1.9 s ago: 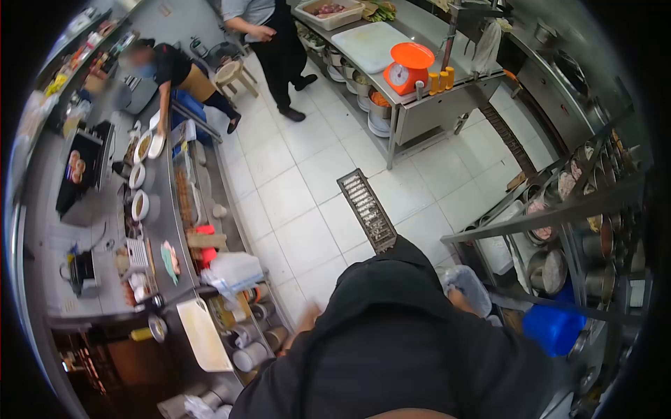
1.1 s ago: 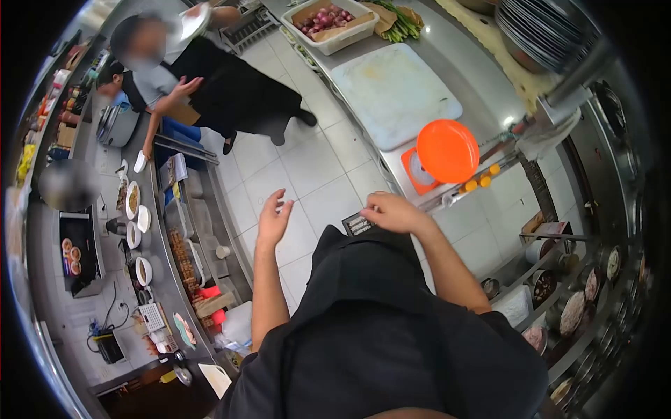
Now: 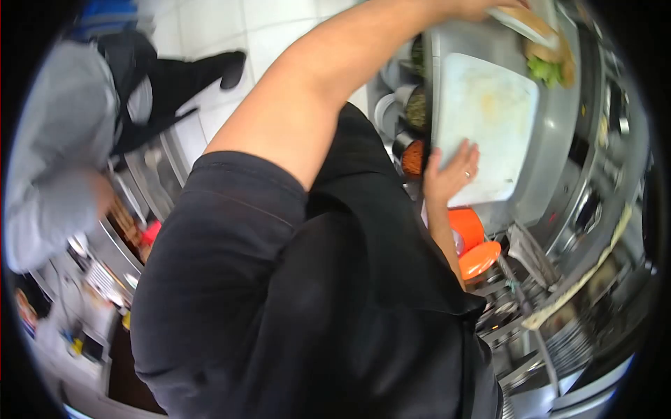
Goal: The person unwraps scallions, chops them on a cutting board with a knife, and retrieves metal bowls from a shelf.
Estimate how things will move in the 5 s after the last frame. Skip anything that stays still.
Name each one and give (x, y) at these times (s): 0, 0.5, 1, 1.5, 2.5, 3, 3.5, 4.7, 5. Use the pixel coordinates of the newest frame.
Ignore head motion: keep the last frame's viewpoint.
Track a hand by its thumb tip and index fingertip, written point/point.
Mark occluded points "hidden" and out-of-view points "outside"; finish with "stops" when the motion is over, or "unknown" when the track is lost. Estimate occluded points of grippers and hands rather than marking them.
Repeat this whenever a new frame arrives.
bunch of loose green scallions: (545, 69) (545, 69) (545, 69) (545, 69) (584, 102) (534, 129) (515, 118) (603, 234) (603, 234)
brown paper wrapper: (551, 52) (551, 52) (551, 52) (532, 36) (582, 87) (508, 128) (496, 140) (548, 150) (491, 234)
left hand: (493, 14)/(522, 6) (350, 57)/(327, 27) (502, 20)/outside (502, 19)/(510, 1) (590, 104)/(587, 108) (490, 148)/(492, 152) (484, 171)/(491, 172) (636, 179)/(640, 193) (491, 294)/(524, 310)
right hand: (436, 149)/(468, 140) (435, 150)/(464, 142) (497, 142)/(513, 142) (563, 68)/(565, 69) (597, 143)/(599, 145) (540, 180)/(542, 183) (480, 143)/(523, 148) (517, 289)/(521, 213) (484, 287)/(494, 260)

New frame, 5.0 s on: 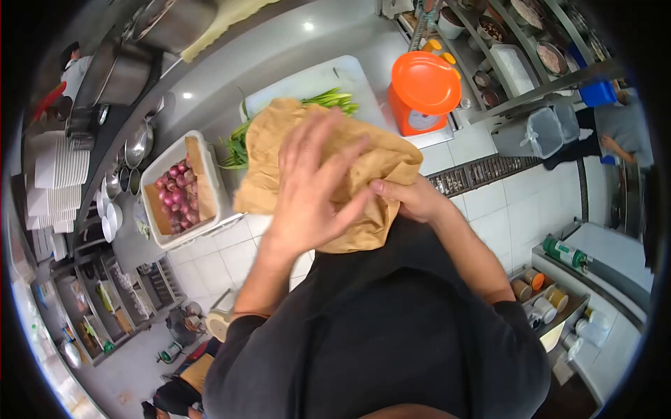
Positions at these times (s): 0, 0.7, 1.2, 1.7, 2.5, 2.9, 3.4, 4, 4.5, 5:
bunch of loose green scallions: (309, 105) (309, 105) (262, 137) (266, 138) (275, 140) (290, 133) stops
brown paper wrapper: (341, 173) (356, 95) (354, 36) (347, 51) (329, 64) (333, 91) (451, 149) (484, 194) (516, 237) (542, 222)
left hand: (367, 191)/(364, 130) (340, 130)/(307, 112) (316, 115)/(296, 106) (312, 119)/(300, 112) (308, 114)/(285, 98) (327, 67)/(313, 55) (486, 170)/(484, 153) (528, 213)/(541, 185) (564, 259)/(580, 240) (587, 241)/(594, 229)
right hand: (375, 183)/(356, 164) (362, 82)/(333, 71) (325, 44)/(314, 46) (315, 55)/(308, 53) (268, 45)/(272, 43) (343, 76)/(334, 75) (507, 137)/(472, 129) (538, 205)/(524, 193) (573, 247)/(571, 237) (585, 221)/(582, 214)

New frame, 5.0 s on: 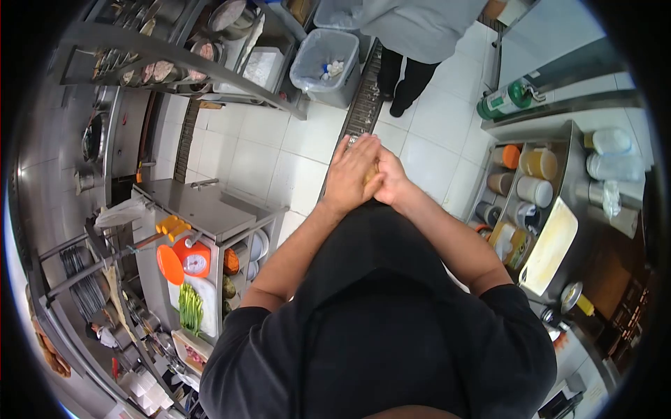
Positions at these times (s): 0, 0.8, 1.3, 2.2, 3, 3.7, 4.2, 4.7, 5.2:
brown paper wrapper: (371, 174) (343, 41) hidden hidden hidden hidden hidden hidden hidden
left hand: (382, 173)/(376, 142) (344, 46)/(334, 58) (396, 10)/(395, 16) outside unknown
right hand: (374, 137)/(354, 141) (487, 175)/(485, 182) (497, 6)/(497, 13) outside (559, 35)/(559, 36) (611, 74)/(609, 74) (612, 80)/(611, 80) unknown

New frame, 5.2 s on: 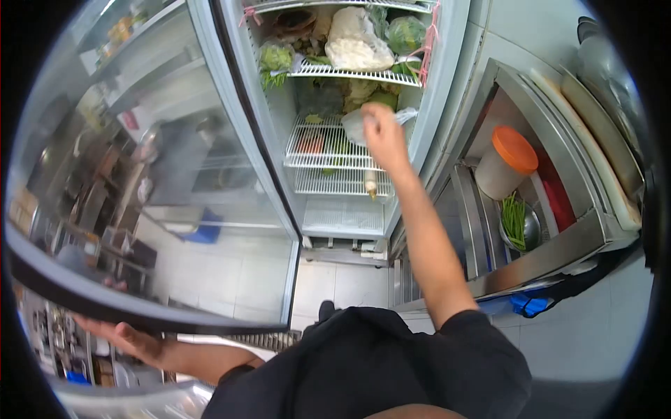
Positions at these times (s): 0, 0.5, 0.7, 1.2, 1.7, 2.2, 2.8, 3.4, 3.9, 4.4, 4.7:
glass refrigerator door: (168, 183) (169, 161) (165, 165) (171, 158) (170, 165) (166, 164) (147, 227) (203, 331) (107, 280) hidden hidden
newspaper-wrapped bundle of green stalks: (407, 69) (400, 63) (405, 59) (408, 55) (398, 47) (389, 36) (451, 186) (434, 397) (136, 308) (109, 343) (100, 333)
left hand: (106, 326)/(78, 297) (85, 256)/(68, 247) (82, 250)/(67, 241) (78, 239)/(64, 231) (78, 239)/(63, 233) (81, 255)/(67, 242) (109, 332)/(104, 295) (296, 323)/(301, 283) (133, 295)/(146, 284) (101, 340)/(103, 340) (92, 331)/(95, 331)
right hand: (367, 120)/(366, 110) (395, 71)/(409, 69) (397, 69)/(414, 67) (404, 49)/(425, 49) (394, 41)/(414, 29) (405, 20)/(419, 16) (536, 217)/(557, 188) unknown

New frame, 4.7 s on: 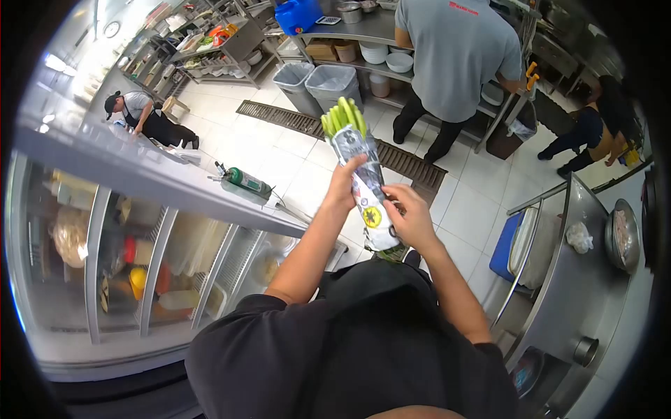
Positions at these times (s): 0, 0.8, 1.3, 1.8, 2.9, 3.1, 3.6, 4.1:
newspaper-wrapped bundle of green stalks: (362, 176) (302, 106) (265, 77) (233, 88) (189, 67) (184, 61) (177, 63) (186, 49)
torn scrap of newspaper: hidden hidden hidden hidden (267, 80) (246, 54) hidden hidden
left hand: (363, 157)/(367, 153) (286, 78)/(292, 80) (256, 59)/(260, 61) (224, 84)/(226, 85) (188, 65)/(190, 67) (183, 58)/(185, 59) (178, 60)/(179, 60) (187, 48)/(189, 45)
right hand: (387, 206)/(385, 191) (298, 83)/(296, 83) (263, 57)/(264, 55) (236, 58)/(241, 58) (279, 66)/(283, 68) (242, 57)/(244, 56) (209, 56)/(214, 56) (216, 67)/(219, 69)

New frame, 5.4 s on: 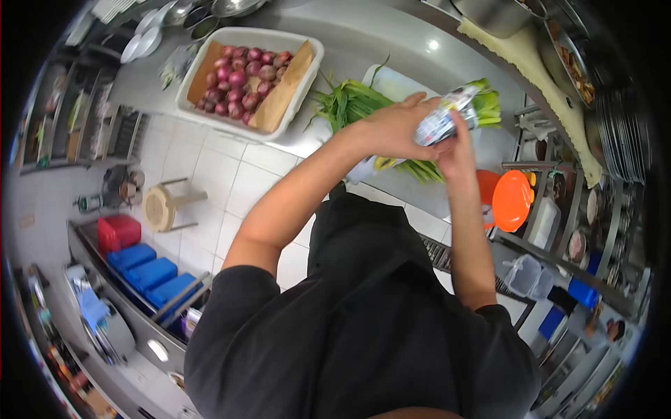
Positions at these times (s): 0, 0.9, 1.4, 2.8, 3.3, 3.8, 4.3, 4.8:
bunch of loose green scallions: (362, 113) (362, 113) (362, 113) (385, 122) (376, 116) (368, 115) (362, 122) (363, 125)
newspaper-wrapped bundle of green stalks: (453, 113) (432, 63) stops
yellow-handled chef's knife: hidden hidden hidden (461, 204) (440, 167) (442, 153) (443, 136) (439, 161)
left hand: (434, 151)/(434, 99) (291, 109)/(281, 92) (405, 162)/(423, 120) (380, 158)/(387, 153) (415, 161)/(420, 157) (415, 158)/(434, 126) (431, 162)/(433, 142) (436, 146)/(439, 136)
right hand: (454, 111)/(445, 105) (458, 106)/(473, 103) (539, 204)/(526, 203) (443, 237)/(453, 235) (428, 197)/(438, 192) (424, 182)/(434, 181) (422, 168)/(430, 169) (420, 189)/(428, 194)

